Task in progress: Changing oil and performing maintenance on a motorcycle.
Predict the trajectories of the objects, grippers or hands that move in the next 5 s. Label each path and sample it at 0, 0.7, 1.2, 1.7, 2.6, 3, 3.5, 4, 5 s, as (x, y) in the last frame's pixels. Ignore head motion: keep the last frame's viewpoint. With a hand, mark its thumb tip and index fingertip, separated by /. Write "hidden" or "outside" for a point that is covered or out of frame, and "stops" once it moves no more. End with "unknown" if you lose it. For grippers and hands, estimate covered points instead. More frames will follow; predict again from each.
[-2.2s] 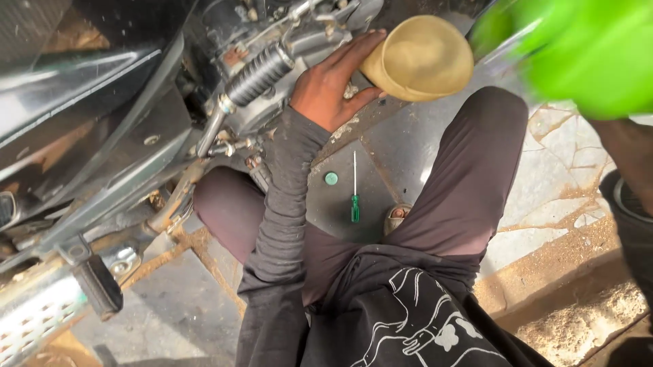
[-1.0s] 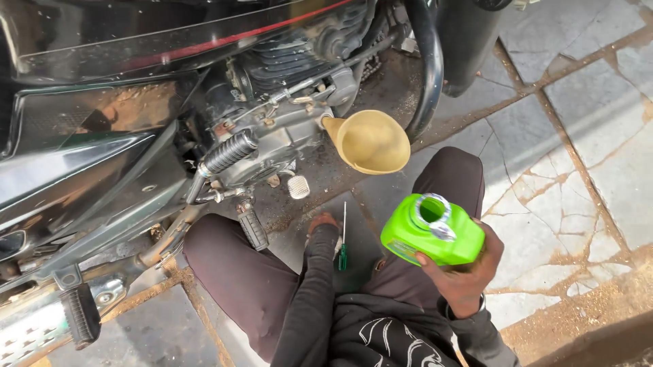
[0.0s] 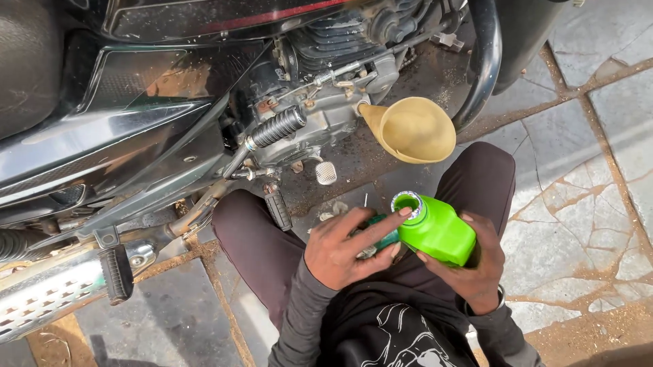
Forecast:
green oil bottle: (436, 229) (457, 225) (426, 249) (439, 292) (392, 264) (384, 265) (403, 259) (561, 267) (539, 322)
dark green bottle cap: (385, 234) (377, 214) (381, 239) (385, 265) (315, 253) (298, 250) (324, 254) (405, 268) (494, 283)
off-white cotton rag: (335, 212) (359, 262) (351, 259) (343, 224) hidden hidden (323, 225) (325, 280) hidden
left hand: (396, 249)/(403, 212) (389, 229)/(376, 197) (382, 277)/(384, 238) (394, 282)/(390, 239) (305, 235)/(320, 229) (310, 259)/(307, 221) (318, 241)/(330, 234) (336, 287)/(332, 266) unknown
right hand: (423, 252)/(470, 218) (440, 250)/(434, 228) (419, 268)/(429, 205) (434, 294)/(419, 223) (448, 284)/(459, 263) (450, 271)/(436, 241) (461, 267)/(452, 222) (548, 281)/(536, 274) (566, 328)/(570, 319)

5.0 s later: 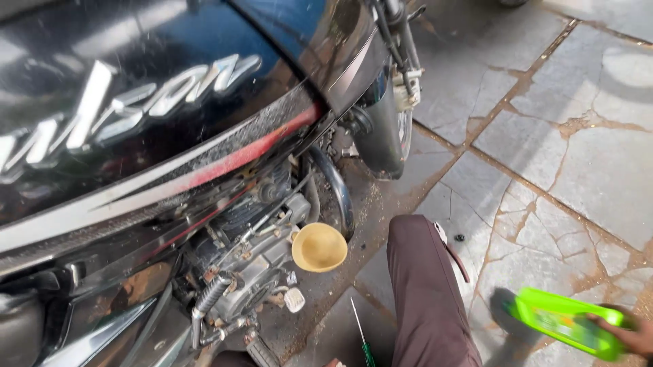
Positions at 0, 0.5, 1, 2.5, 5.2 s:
green oil bottle: (566, 322) outside hidden hidden hidden
yellow plastic funnel: (318, 248) (318, 248) (318, 248) (300, 221) hidden
off-white cotton rag: hidden hidden (338, 356) outside hidden
right hand: (589, 316)/(589, 304) outside (431, 123)/(433, 102) (308, 235)/(313, 193) unknown

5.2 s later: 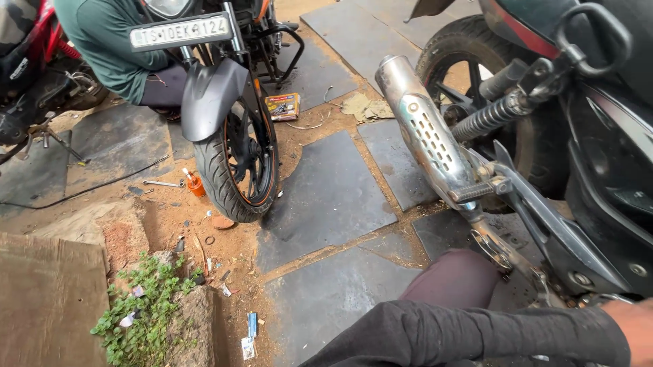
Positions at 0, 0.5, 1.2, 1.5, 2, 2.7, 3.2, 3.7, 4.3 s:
off-white cotton rag: hidden (594, 329) (565, 288) (565, 284) (561, 283) (565, 282) (552, 287) (553, 294) (543, 299)
left hand: outside (605, 325)/(617, 289) (577, 264)/(580, 254) (577, 261)/(580, 251) (575, 260)/(577, 251) (573, 258)/(579, 249) (567, 259)/(580, 245) (580, 272)/(572, 266) (577, 283)/(576, 261)

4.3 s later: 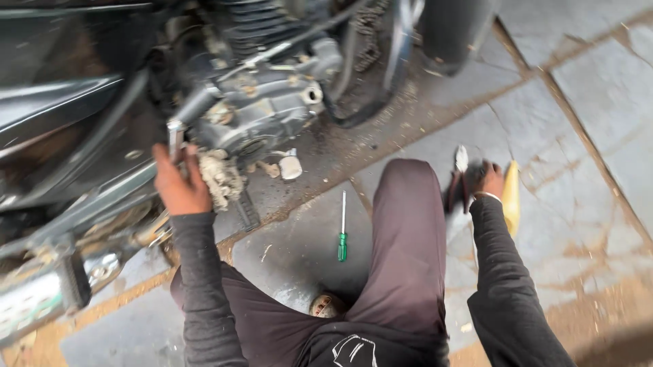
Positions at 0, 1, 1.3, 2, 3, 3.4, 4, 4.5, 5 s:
off-white cotton rag: (219, 178) (259, 106) (297, 185) (229, 231) stops
black oil filler cap: hidden (437, 229) (419, 197) hidden (266, 103) (261, 100) (254, 95) (231, 111) (233, 111)
left hand: (189, 149)/(164, 145) (296, 111)/(287, 93) (287, 168)/(293, 148) (223, 219)/(216, 206) (221, 218)/(214, 205) (225, 219)/(216, 205) (226, 218)/(219, 207) stops
right hand: (477, 171)/(484, 159) (432, 220)/(441, 212) (416, 193)/(431, 172) (250, 109)/(245, 102) (278, 97)/(284, 88) (261, 110)/(260, 95) (268, 94)/(269, 76) (246, 117)/(238, 97) (242, 115)/(245, 106)

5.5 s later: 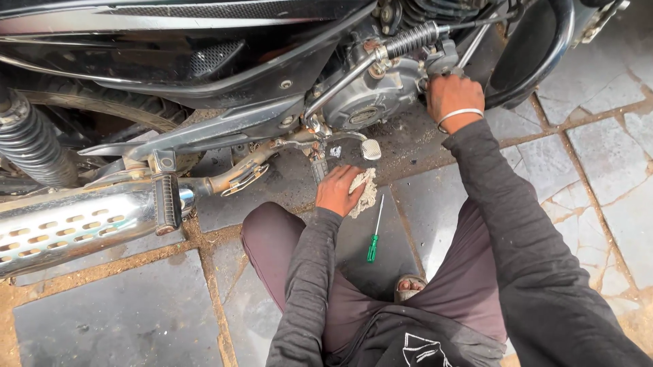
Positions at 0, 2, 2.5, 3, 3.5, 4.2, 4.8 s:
off-white cotton rag: (363, 191) hidden (365, 113) (417, 105) (415, 105) (427, 115) (410, 127)
black oil filler cap: (424, 85) hidden hidden (447, 45) stops
red-handled pliers: hidden (532, 173) (532, 173) (532, 173) (505, 183) (611, 35) outside
kick-start lever with rubber grip: (392, 49) hidden (357, 79) (405, 82) (398, 93) (416, 111) (409, 108)

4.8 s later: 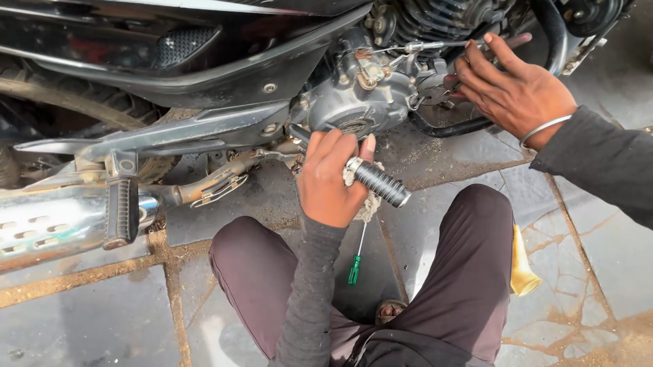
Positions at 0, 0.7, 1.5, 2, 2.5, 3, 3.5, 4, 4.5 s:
off-white cotton rag: (368, 198) (367, 200) (369, 183) (372, 195) (386, 208) (396, 122) (538, 210) (426, 194) (360, 70)
black oil filler cap: (413, 101) (413, 98) (406, 90) (413, 98) (471, 90) stops
red-handled pliers: (474, 69) (459, 62) (443, 57) (443, 75) (550, 239) (485, 250) hidden hidden hidden
green-handled screwdriver: (357, 257) (357, 257) (357, 257) (357, 257) (357, 257) (357, 257) (357, 257) (357, 257) (375, 245)
kick-start lever with rubber grip: (369, 176) (372, 173) (371, 166) (376, 172) (396, 180) hidden hidden hidden (425, 37)
left hand: (373, 144)/(354, 156) (373, 144)/(354, 155) (374, 134)/(356, 146) (380, 143)/(361, 153) (407, 201)/(399, 145) (385, 94)/(372, 78) (577, 210)/(560, 135) (430, 192)/(412, 149) (379, 74)/(355, 44)
right hand: (492, 94)/(458, 68) (476, 76)/(464, 62) (470, 55)/(474, 32) (466, 67)/(471, 50) (574, 247)/(563, 210) (485, 252)/(476, 257) (529, 199)/(531, 177) (421, 200)/(418, 164) (362, 251)/(373, 249)

